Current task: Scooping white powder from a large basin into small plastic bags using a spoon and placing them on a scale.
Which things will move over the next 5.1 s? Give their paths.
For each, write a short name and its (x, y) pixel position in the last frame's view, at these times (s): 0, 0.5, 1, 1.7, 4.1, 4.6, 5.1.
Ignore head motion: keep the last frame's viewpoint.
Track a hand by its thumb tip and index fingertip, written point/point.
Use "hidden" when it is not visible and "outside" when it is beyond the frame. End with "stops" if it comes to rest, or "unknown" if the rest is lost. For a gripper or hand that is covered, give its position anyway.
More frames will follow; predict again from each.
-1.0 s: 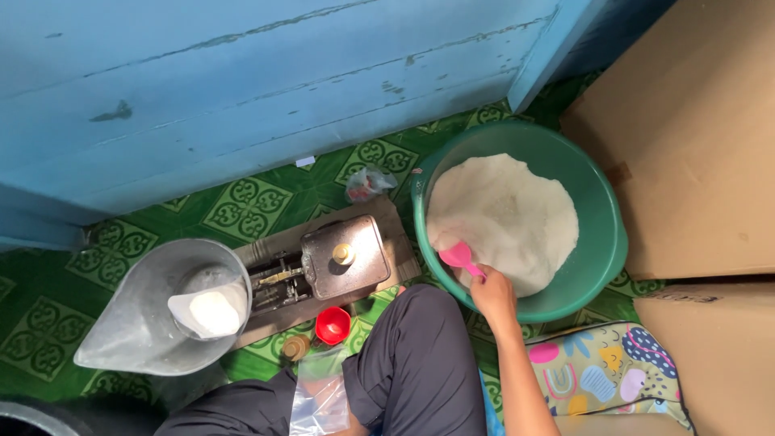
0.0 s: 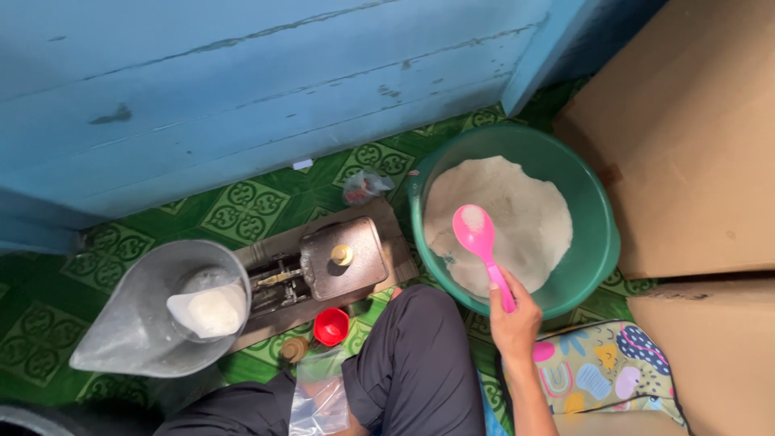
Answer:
pink plastic spoon: (483, 249) (436, 254) (303, 300) (240, 316) (487, 258) (462, 253) (460, 246)
right hand: (493, 288)/(500, 268) (466, 298)/(469, 268) (354, 338)/(351, 304) (283, 347)/(276, 314) (501, 294)/(497, 276) (475, 282)/(477, 266) (476, 278)/(479, 259)

